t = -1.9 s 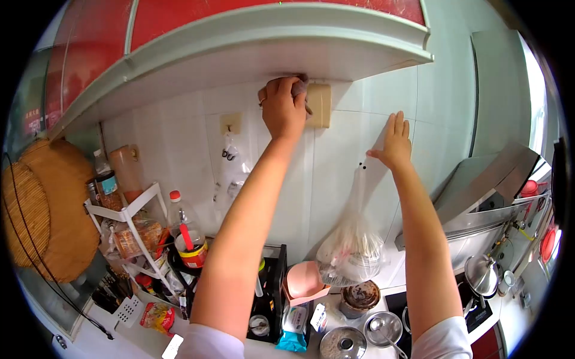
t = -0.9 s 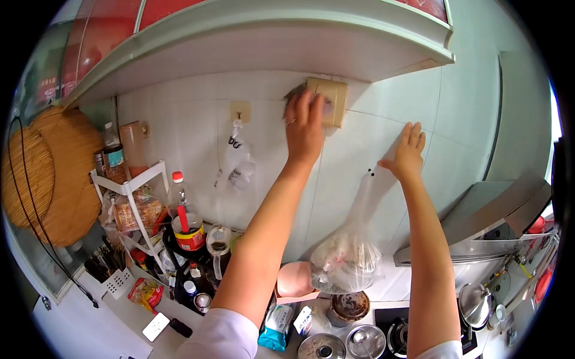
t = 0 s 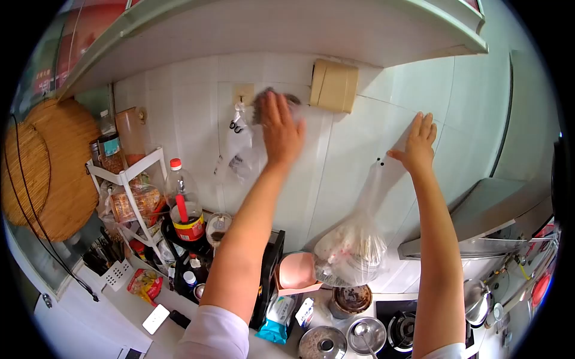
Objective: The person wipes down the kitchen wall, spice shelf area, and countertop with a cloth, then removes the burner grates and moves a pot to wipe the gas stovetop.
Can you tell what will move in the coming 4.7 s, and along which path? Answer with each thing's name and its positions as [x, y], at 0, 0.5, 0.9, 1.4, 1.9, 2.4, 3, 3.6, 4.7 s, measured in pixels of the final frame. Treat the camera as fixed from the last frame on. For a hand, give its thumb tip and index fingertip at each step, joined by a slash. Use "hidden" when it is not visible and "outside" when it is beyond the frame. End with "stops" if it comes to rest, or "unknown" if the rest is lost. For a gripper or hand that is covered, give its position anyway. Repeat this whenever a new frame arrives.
grey-purple cloth: [272, 104] [342, 146] [287, 161] [376, 118] [402, 83] [373, 125] [328, 151] [301, 161] [232, 117]
left hand: [302, 121]/[283, 96] [350, 179]/[362, 157] [317, 170]/[297, 151] [375, 140]/[391, 123] [405, 102]/[415, 80] [368, 143]/[388, 133] [326, 172]/[342, 157] [309, 180]/[314, 158] [222, 125]/[228, 111]
right hand: [393, 155]/[422, 113] [392, 157]/[422, 114] [393, 157]/[422, 115] [394, 159]/[422, 117] [395, 187]/[430, 153] [395, 187]/[429, 153] [396, 187]/[429, 153] [399, 183]/[427, 152] [308, 177]/[291, 152]

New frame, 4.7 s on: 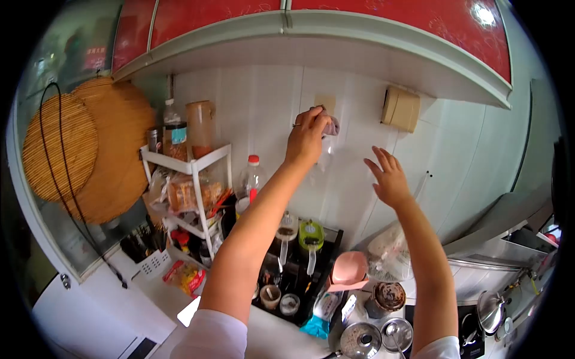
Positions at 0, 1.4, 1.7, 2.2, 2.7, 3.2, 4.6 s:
grey-purple cloth: [328, 125] [234, 117] [275, 120] [267, 106] [258, 157] [255, 163] [296, 220]
left hand: [317, 130]/[326, 119] [255, 94]/[234, 111] [303, 115]/[274, 113] [262, 115]/[266, 102] [255, 163]/[256, 149] [263, 181]/[274, 172] [294, 222]/[299, 212]
right hand: [377, 182]/[367, 160] [357, 185]/[360, 139] [356, 184]/[359, 139] [357, 183]/[358, 140] [347, 195]/[349, 177] [313, 272]/[310, 265] [279, 282]/[279, 259]

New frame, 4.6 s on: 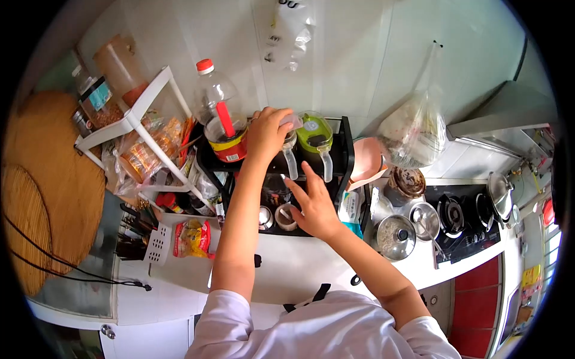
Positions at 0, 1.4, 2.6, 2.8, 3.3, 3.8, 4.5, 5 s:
grey-purple cloth: [289, 122] [337, 176] [244, 170] [273, 123] [283, 117] [285, 163] [284, 174] [275, 164]
clear jug with white lid: [287, 139] [287, 139] [287, 139] [287, 139] [282, 136] [272, 133] [267, 133] [264, 130]
left hand: [288, 125]/[290, 110] [338, 183]/[342, 165] [247, 177]/[240, 172] [273, 130]/[268, 120] [276, 118]/[275, 110] [283, 169]/[276, 159] [279, 179]/[275, 170] [273, 166]/[267, 160]
right hand: [298, 209]/[288, 180] [336, 216]/[332, 209] [324, 202]/[318, 196] [291, 186]/[295, 165] [275, 166]/[277, 172] [282, 177]/[277, 169] [291, 186]/[283, 165] [284, 183]/[276, 161]

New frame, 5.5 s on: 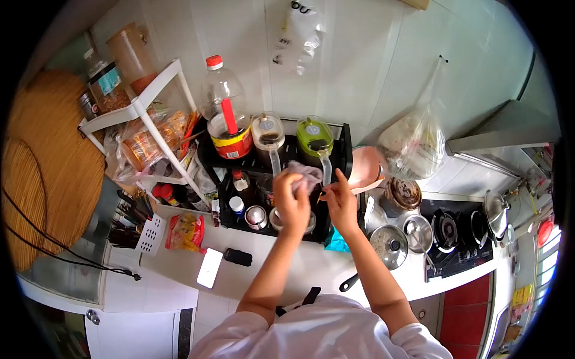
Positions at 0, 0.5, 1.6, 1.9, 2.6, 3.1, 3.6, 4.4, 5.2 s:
grey-purple cloth: [304, 177] [326, 166] [278, 179] [263, 174] [260, 182] [244, 162] [254, 164] hidden [291, 177]
left hand: [303, 181]/[297, 176] [324, 167]/[316, 162] [273, 165]/[267, 165] [260, 161]/[254, 159] [257, 166]/[252, 159] [252, 155]/[235, 156] [252, 160]/[243, 154] [300, 167]/[294, 159] [287, 189]/[290, 175]
right hand: [329, 192]/[337, 170] [330, 190]/[329, 175] [314, 165]/[318, 171] [320, 166]/[324, 172] [317, 177]/[326, 168] [314, 202]/[312, 184] [300, 209]/[295, 195] [333, 191]/[337, 177] [339, 201]/[339, 189]

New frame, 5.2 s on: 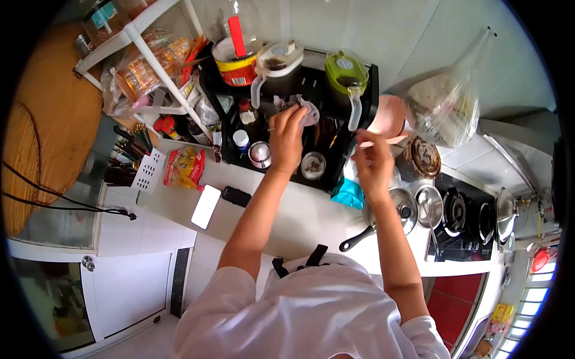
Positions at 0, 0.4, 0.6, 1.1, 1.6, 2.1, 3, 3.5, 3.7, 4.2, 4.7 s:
grey-purple cloth: [304, 111] [273, 161] [292, 154] [290, 158] [264, 151] [264, 152] [247, 110] [270, 115] [291, 120] [296, 151] [302, 184]
left hand: [298, 125]/[304, 108] [271, 168]/[265, 152] [297, 166]/[291, 144] [292, 167]/[298, 160] [261, 158]/[263, 140] [261, 154]/[264, 144] [247, 115]/[243, 100] [266, 126]/[267, 110] [285, 133]/[294, 119] [295, 161]/[295, 145] [295, 192]/[300, 180]
right hand: [357, 148]/[358, 133] [313, 204]/[308, 197] [301, 202]/[296, 192] [298, 214]/[293, 202] [296, 216]/[290, 207] [298, 219]/[292, 210] [299, 211]/[292, 203] [314, 192]/[309, 177] [314, 180]/[308, 164] [317, 203]/[310, 191] [316, 217]/[309, 208]

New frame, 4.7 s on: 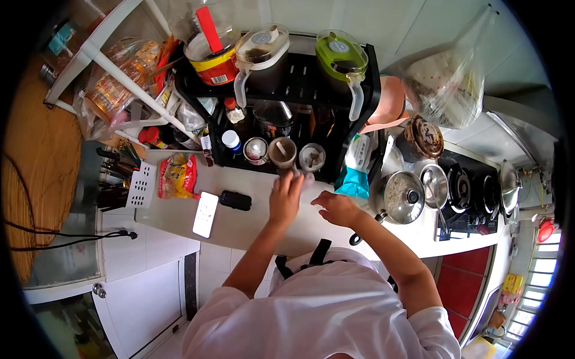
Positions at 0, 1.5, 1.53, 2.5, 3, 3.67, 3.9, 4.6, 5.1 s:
grey-purple cloth: [303, 180] hidden hidden [348, 237] [418, 248] [448, 229] [455, 228] [445, 234] [445, 234]
left hand: [297, 189]/[300, 176] [348, 218]/[356, 198] [349, 218]/[357, 199] [354, 251]/[360, 240] [422, 256]/[428, 244] [451, 238]/[460, 223] [457, 238]/[466, 223] [439, 199]/[438, 200] [428, 207]/[429, 208]
right hand: [322, 213]/[313, 204] [356, 261]/[352, 254] [356, 261]/[352, 254] [396, 293]/[393, 287] [415, 301]/[415, 296] [457, 275]/[457, 271] [461, 259]/[460, 254] [464, 226]/[466, 216] [463, 228]/[462, 219]

